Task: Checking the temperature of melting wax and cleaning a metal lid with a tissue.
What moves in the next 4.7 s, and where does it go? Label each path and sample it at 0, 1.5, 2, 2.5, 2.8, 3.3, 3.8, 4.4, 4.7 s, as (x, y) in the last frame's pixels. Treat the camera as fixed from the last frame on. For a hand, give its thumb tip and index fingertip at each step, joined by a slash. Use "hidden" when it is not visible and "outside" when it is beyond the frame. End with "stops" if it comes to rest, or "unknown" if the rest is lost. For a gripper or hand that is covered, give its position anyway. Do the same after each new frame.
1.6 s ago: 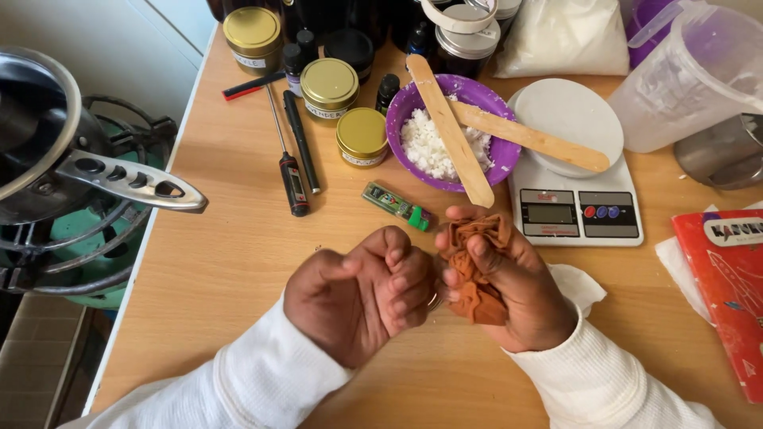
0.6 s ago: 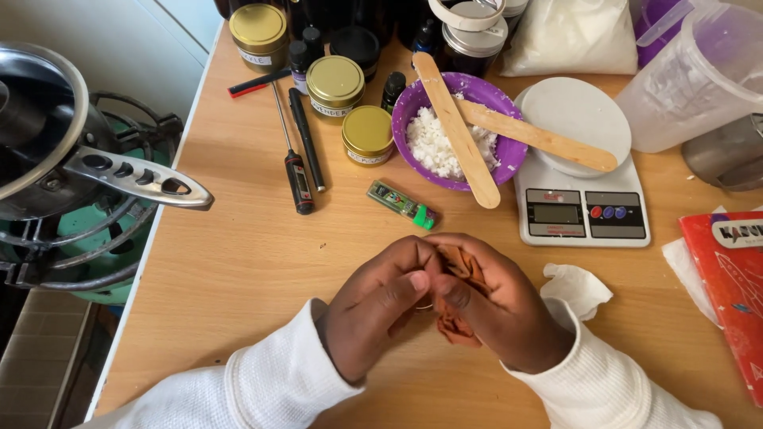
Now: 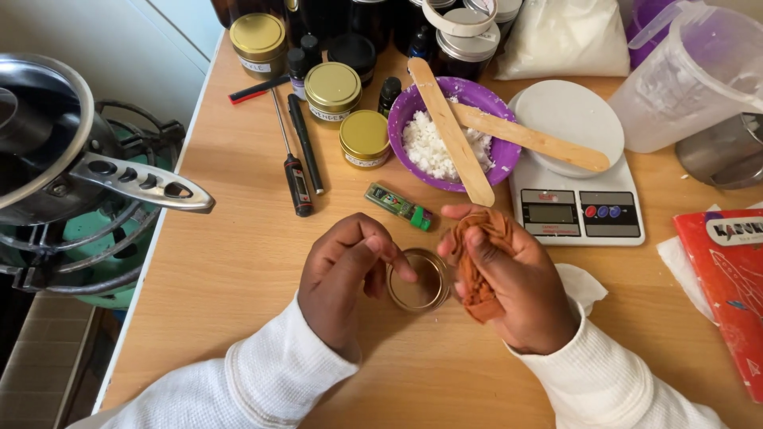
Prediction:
orange-brown cloth: (478, 265) hidden (651, 188) stops
gold metal lid: (418, 280) (418, 280) (412, 280) (413, 272) (414, 272) (411, 271) (402, 274) stops
crumpled white tissue: (579, 287) (579, 287) (579, 287) (546, 296) (550, 318) (534, 291) (407, 243) (414, 252) (411, 256)
left hand: (377, 241)/(388, 260) (391, 223)/(379, 249) (420, 340)/(422, 236) (431, 320)/(415, 224) (428, 324)/(418, 228) (430, 325)/(418, 225) (429, 307)/(428, 222) (433, 309)/(426, 227) (433, 309)/(426, 229)
right hand: (469, 236)/(448, 213) (636, 178)/(627, 198) (519, 303)/(540, 277) (539, 277)/(550, 269) (564, 282)/(552, 285) (553, 281)/(559, 295) (446, 285)/(417, 270) (461, 289)/(430, 284) (467, 292)/(420, 293)

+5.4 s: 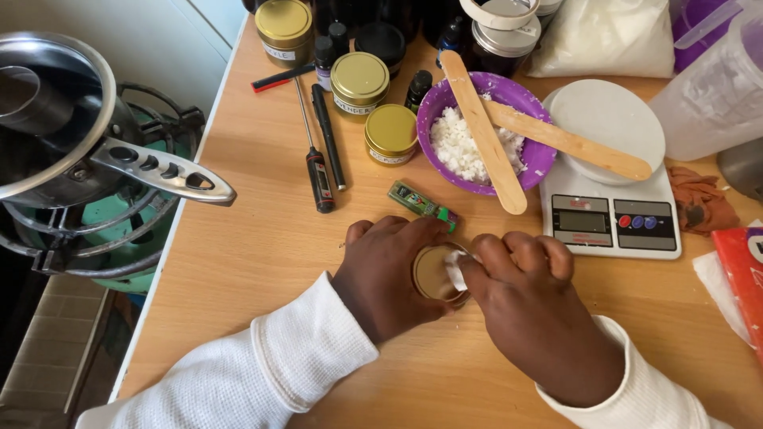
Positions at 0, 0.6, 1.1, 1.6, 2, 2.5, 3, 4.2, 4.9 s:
gold metal lid: (440, 273) (452, 271) (460, 272) (460, 286) (457, 264) (445, 258) (442, 266) (449, 265) (448, 267)
crumpled white tissue: (455, 271) (520, 266) (525, 248) (472, 254) (485, 246) (448, 259) (449, 247) (463, 301) (477, 262)
left hand: (449, 309)/(447, 233) (448, 312)/(436, 298) (432, 263)/(424, 272) (473, 318)/(455, 224) (484, 294)/(454, 219) (448, 292)/(442, 218) (460, 300)/(444, 220) (456, 301)/(440, 226) (469, 294)/(442, 232)
right hand: (486, 283)/(465, 275) (512, 261)/(505, 269) (521, 252)/(514, 248) (488, 266)/(469, 243) (493, 256)/(483, 236) (473, 301)/(439, 284) (479, 285)/(446, 258) (485, 302)/(456, 301) (496, 267)/(468, 245)

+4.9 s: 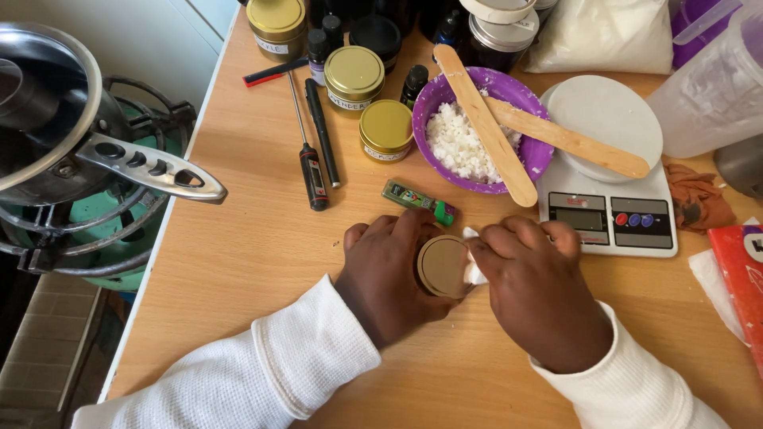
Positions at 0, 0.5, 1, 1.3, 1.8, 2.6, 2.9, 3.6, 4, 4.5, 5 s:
gold metal lid: (445, 266) (440, 267) (434, 264) (442, 266) (452, 256) (467, 271) (463, 271) (454, 273) (479, 269) (479, 266) (460, 251)
crumpled white tissue: (473, 262) (446, 256) (436, 258) (461, 255) (508, 245) (492, 239) (467, 253) (479, 262) (505, 287) (498, 311) (490, 270)
left hand: (465, 293)/(439, 231) (455, 295)/(436, 230) (448, 301)/(432, 224) (456, 293)/(438, 231) (459, 294)/(438, 201) (450, 283)/(452, 269) (451, 281)/(454, 271) (442, 280)/(444, 278) (450, 289)/(457, 307) (439, 299)/(469, 291) (466, 298)/(449, 293)
right hand: (493, 265)/(465, 243) (460, 263)/(448, 248) (452, 286)/(435, 271) (472, 273)/(471, 264) (510, 243)/(521, 263) (505, 244)/(508, 213) (485, 287)/(460, 273) (499, 266)/(477, 254) (509, 244)/(492, 229) (511, 265)/(442, 254) (458, 290)/(460, 249)

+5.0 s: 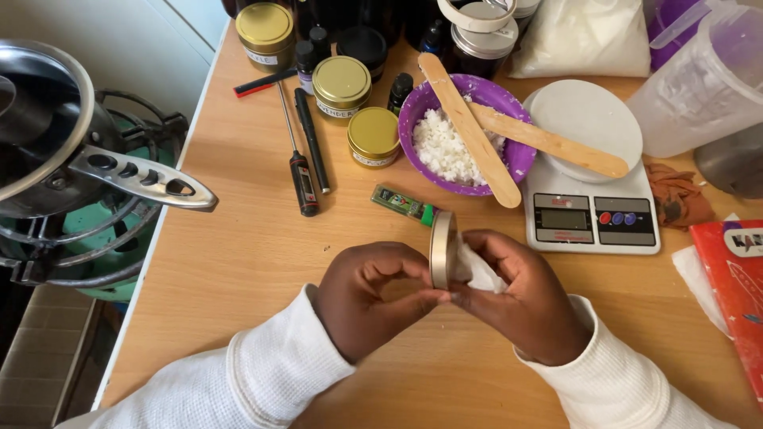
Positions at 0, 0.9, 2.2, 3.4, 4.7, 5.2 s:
gold metal lid: (444, 250) (352, 185) (426, 265) (431, 253) (340, 173) (336, 170)
crumpled white tissue: (476, 269) (499, 243) (495, 232) (459, 273) (450, 245) (420, 348)
left hand: (450, 296)/(433, 292) (336, 224)/(348, 218) (440, 325)/(415, 218) (425, 272)/(432, 215) (364, 202)/(316, 133) (358, 198)/(308, 148)
right hand: (444, 289)/(446, 249) (486, 244)/(486, 229) (520, 237)/(492, 217) (462, 270)/(447, 256) (452, 259)/(448, 234) (428, 332)/(445, 347)

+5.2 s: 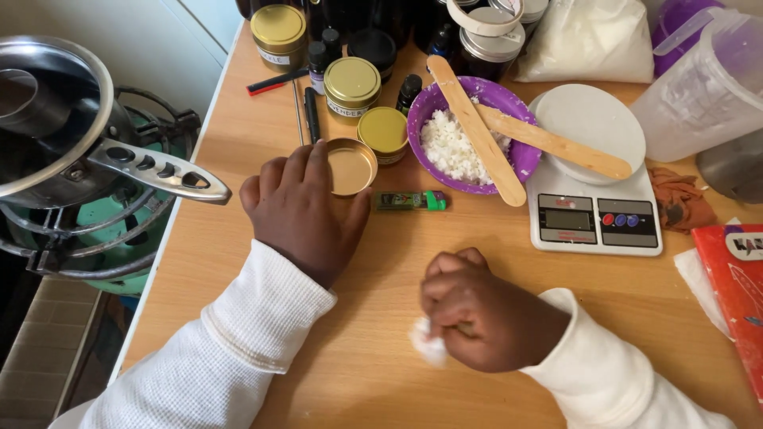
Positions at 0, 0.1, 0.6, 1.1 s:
gold metal lid: (348, 167) (348, 167) (345, 173) (376, 192)
crumpled white tissue: (428, 341) (479, 355) (467, 339) (457, 302)
green lighter: (411, 200) (411, 200) (411, 200) (428, 204)
left hand: (369, 194)/(322, 145) (369, 193)/(332, 143) (363, 194)/(323, 149) (389, 216)/(353, 160)
right hand: (436, 326)/(452, 340) (465, 312)/(489, 338) (472, 309)/(479, 338) (479, 287)/(465, 300)

